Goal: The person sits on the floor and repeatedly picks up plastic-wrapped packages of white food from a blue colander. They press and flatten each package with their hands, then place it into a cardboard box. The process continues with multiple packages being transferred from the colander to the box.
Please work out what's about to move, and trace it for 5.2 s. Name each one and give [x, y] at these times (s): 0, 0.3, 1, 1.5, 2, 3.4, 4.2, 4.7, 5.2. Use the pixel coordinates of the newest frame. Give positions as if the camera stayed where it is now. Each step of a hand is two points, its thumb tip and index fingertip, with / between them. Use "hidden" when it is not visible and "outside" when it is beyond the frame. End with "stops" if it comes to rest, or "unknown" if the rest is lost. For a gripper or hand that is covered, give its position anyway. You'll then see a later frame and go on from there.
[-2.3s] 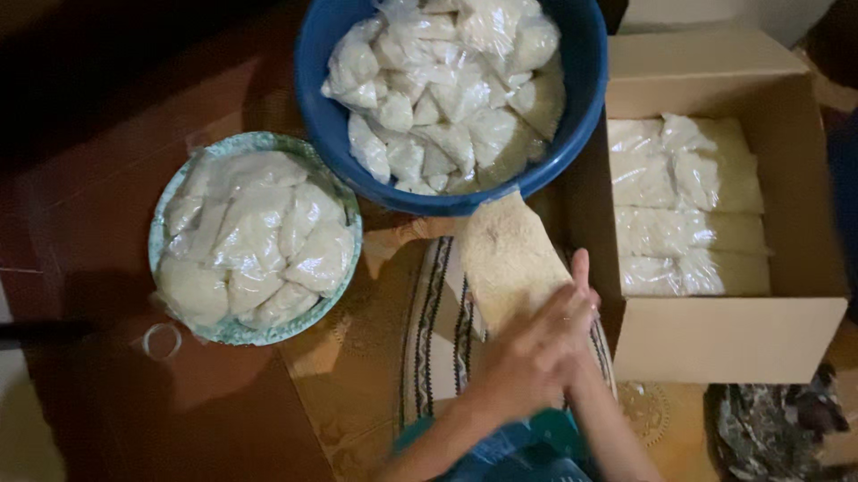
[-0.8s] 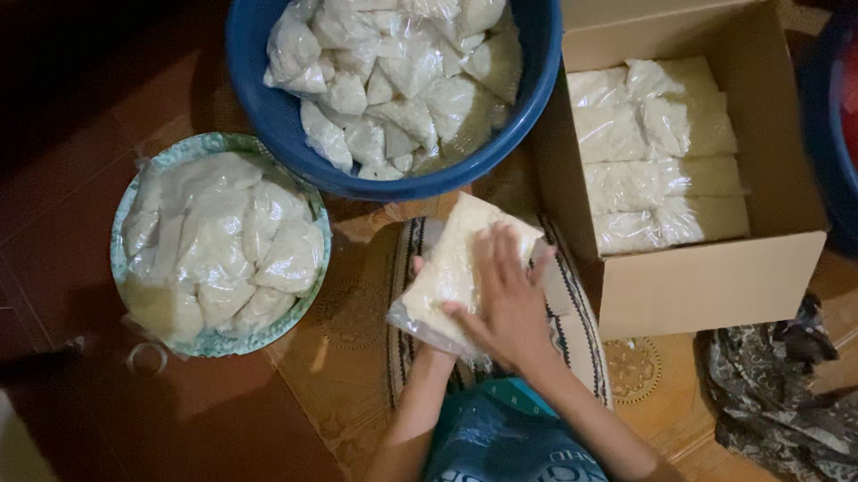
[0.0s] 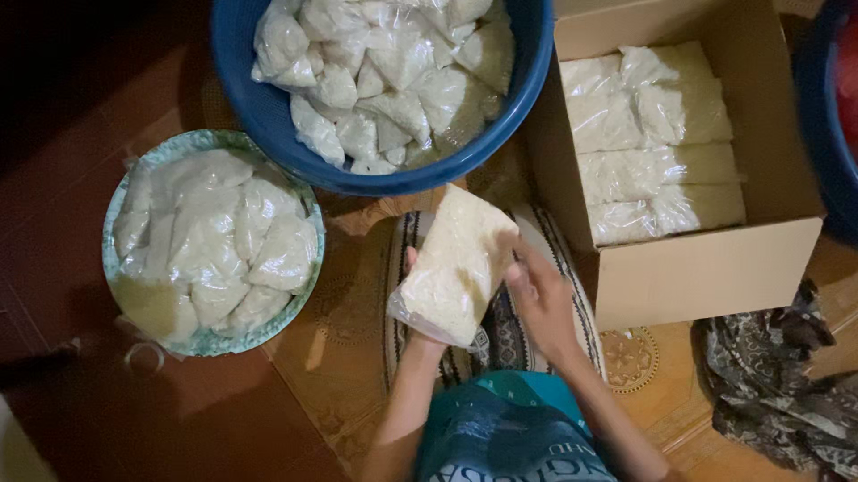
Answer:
plastic-wrapped white food package: [456, 265] [513, 260] [545, 297] [573, 275] [615, 151] [597, 124] stops
plastic-wrapped white food package: [453, 104] [453, 104] [453, 104] [453, 104] [453, 104] [453, 104] [441, 115] [460, 121] [488, 246]
left hand: [409, 253]/[464, 232] [556, 282]/[513, 221] [544, 284]/[529, 220] [518, 226]/[531, 242] [566, 118]/[575, 133] [439, 121]/[437, 120] [475, 100]/[475, 84] [442, 161]/[445, 141] [476, 227]/[456, 200]
right hand: [508, 270]/[508, 239] [548, 237]/[494, 217] [571, 247]/[509, 235] [619, 217]/[542, 221] [656, 141]/[651, 145] [500, 107]/[501, 91] [500, 155]/[499, 142] [533, 146]/[483, 146] [519, 244]/[491, 244]

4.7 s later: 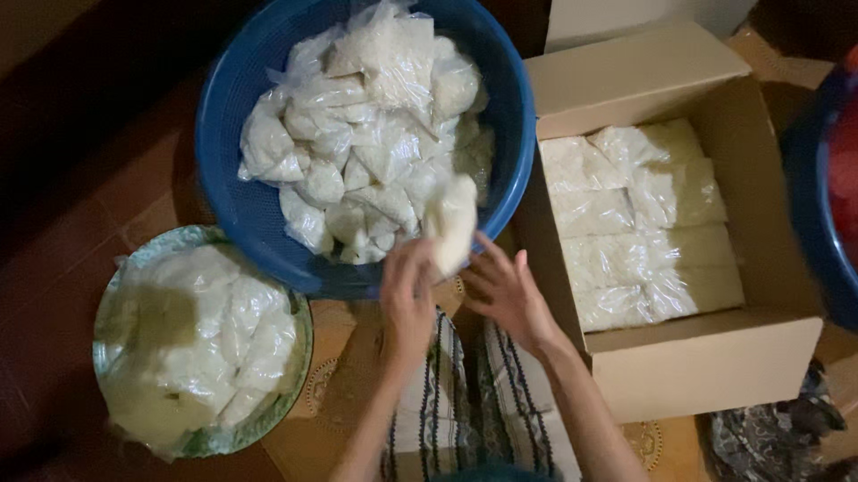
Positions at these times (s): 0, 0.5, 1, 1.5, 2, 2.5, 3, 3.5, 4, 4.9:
plastic-wrapped white food package: [450, 225] [484, 347] [479, 348] [524, 376] [539, 371] [528, 365] [514, 371] [509, 365] [518, 347] [542, 350]
left hand: [433, 266]/[436, 246] [469, 347]/[448, 305] [442, 349]/[454, 317] [507, 361]/[486, 302] [564, 409]/[536, 336] [563, 409]/[550, 341] [447, 336]/[468, 361] [490, 349]/[499, 350] [448, 346]/[474, 308] [487, 339]/[490, 331]
right hand: [524, 257]/[475, 242] [516, 339]/[488, 331] [537, 341]/[505, 335] [558, 357]/[519, 344] [571, 356]/[533, 341] [574, 346]/[521, 325] [580, 344]/[507, 344] [602, 341]/[502, 350] [558, 360]/[545, 343] [585, 333]/[583, 332]

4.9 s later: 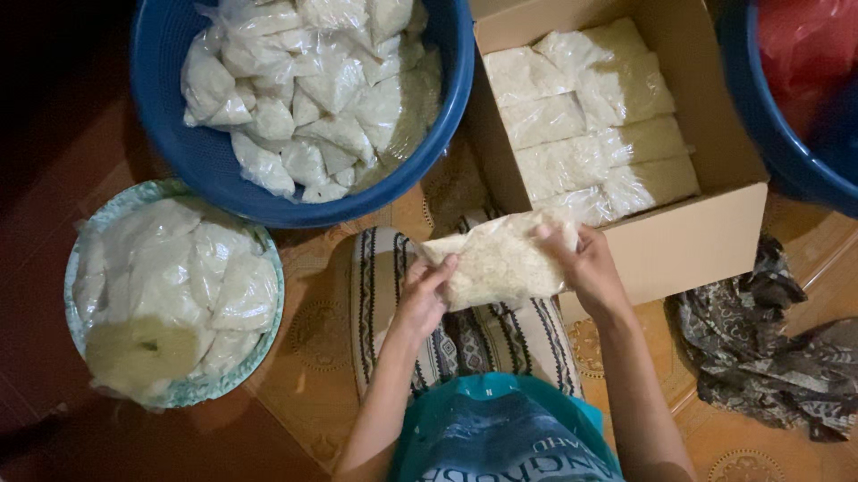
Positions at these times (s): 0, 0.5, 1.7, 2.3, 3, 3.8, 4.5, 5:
plastic-wrapped white food package: [501, 258] [507, 256] [594, 95] [597, 52] stops
plastic-wrapped white food package: hidden hidden hidden hidden hidden [364, 147] [360, 145] [442, 283]
left hand: [451, 259]/[455, 255] [459, 266]/[453, 245] [556, 111]/[544, 95] [572, 72]/[540, 60] [487, 121]/[483, 102] [396, 131]/[394, 103] [351, 153]/[353, 135] [412, 271]/[411, 239]
right hand: [540, 236]/[540, 239] [564, 223]/[545, 220] [639, 85]/[643, 79] [572, 68]/[598, 31] [513, 105]/[519, 84] [388, 166]/[389, 153] [408, 172]/[403, 165] [453, 207]/[386, 231]

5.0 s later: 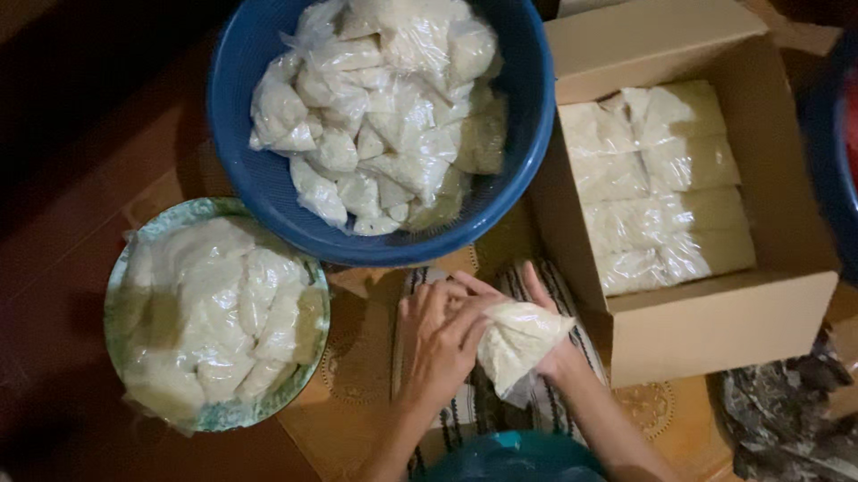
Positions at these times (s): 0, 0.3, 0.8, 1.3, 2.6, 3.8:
plastic-wrapped white food package: [517, 343] [524, 334] [561, 318] [549, 354] [569, 304] [528, 352]
left hand: [488, 328]/[493, 296] [551, 374]/[528, 309] [594, 409]/[567, 327] [523, 319]/[521, 295] [520, 310]/[515, 279] [476, 304]/[489, 293]
right hand: [530, 262]/[458, 279] [568, 290]/[504, 291] [609, 284]/[546, 266] [606, 303]/[525, 303] [625, 271]/[555, 256] [584, 310]/[509, 312]

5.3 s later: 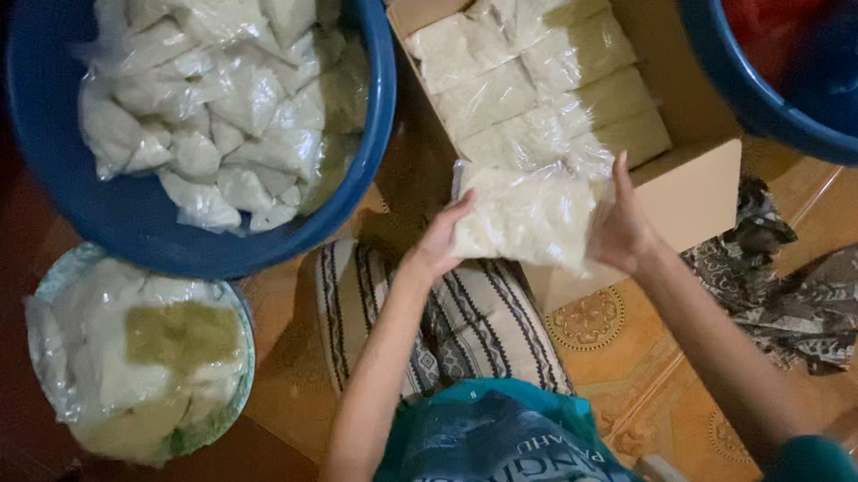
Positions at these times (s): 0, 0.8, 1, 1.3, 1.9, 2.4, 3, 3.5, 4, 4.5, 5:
plastic-wrapped white food package: [528, 217] [539, 182] [543, 177] [531, 193] stops
plastic-wrapped white food package: hidden hidden hidden hidden hidden hidden [173, 29] [159, 68] [296, 186] [348, 211] [412, 227]
left hand: [471, 196]/[494, 193] [517, 195]/[488, 201] [531, 188]/[500, 176] [514, 182]/[515, 164] [410, 224]/[422, 216] [280, 168]/[275, 154] [202, 17]/outside [144, 68]/[112, 44] [366, 246]/[356, 208] [421, 286]/[354, 197] [457, 316]/[416, 224]
right hand: [617, 152]/[545, 173] [554, 167]/[559, 167] [581, 159]/[586, 154] [561, 154]/[568, 149] [477, 178]/[479, 163] [321, 170]/[321, 159] [297, 162]/[297, 150] [291, 161]/[294, 152] [364, 159]/[294, 171] [359, 230]/[336, 186] [464, 183]/[369, 181]

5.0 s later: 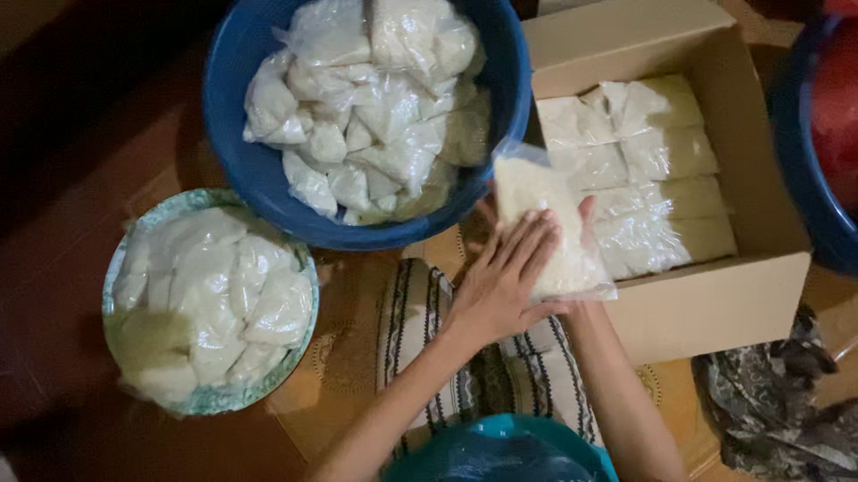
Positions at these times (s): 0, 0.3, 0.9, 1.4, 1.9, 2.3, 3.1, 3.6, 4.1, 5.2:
plastic-wrapped white food package: [547, 225] [540, 255] [515, 210] [507, 215] [526, 247] [520, 248] [657, 211] [666, 218] [680, 208] [607, 171]
left hand: [574, 308]/[558, 220] [500, 210]/[465, 162] [458, 198]/[466, 182] [447, 221]/[459, 212] [457, 250]/[477, 245] [465, 244]/[479, 250] [608, 213]/[617, 217] [633, 234]/[635, 230] [585, 208]/[584, 197] [370, 72]/[357, 72]
right hand: [599, 199]/[514, 183] [588, 210]/[503, 212] [622, 195]/[528, 201] [543, 242]/[531, 239] [560, 257]/[545, 246] [568, 238]/[568, 246] [696, 205]/[701, 212] [706, 217]/[708, 221] [592, 223]/[616, 194] [414, 123]/[415, 112]

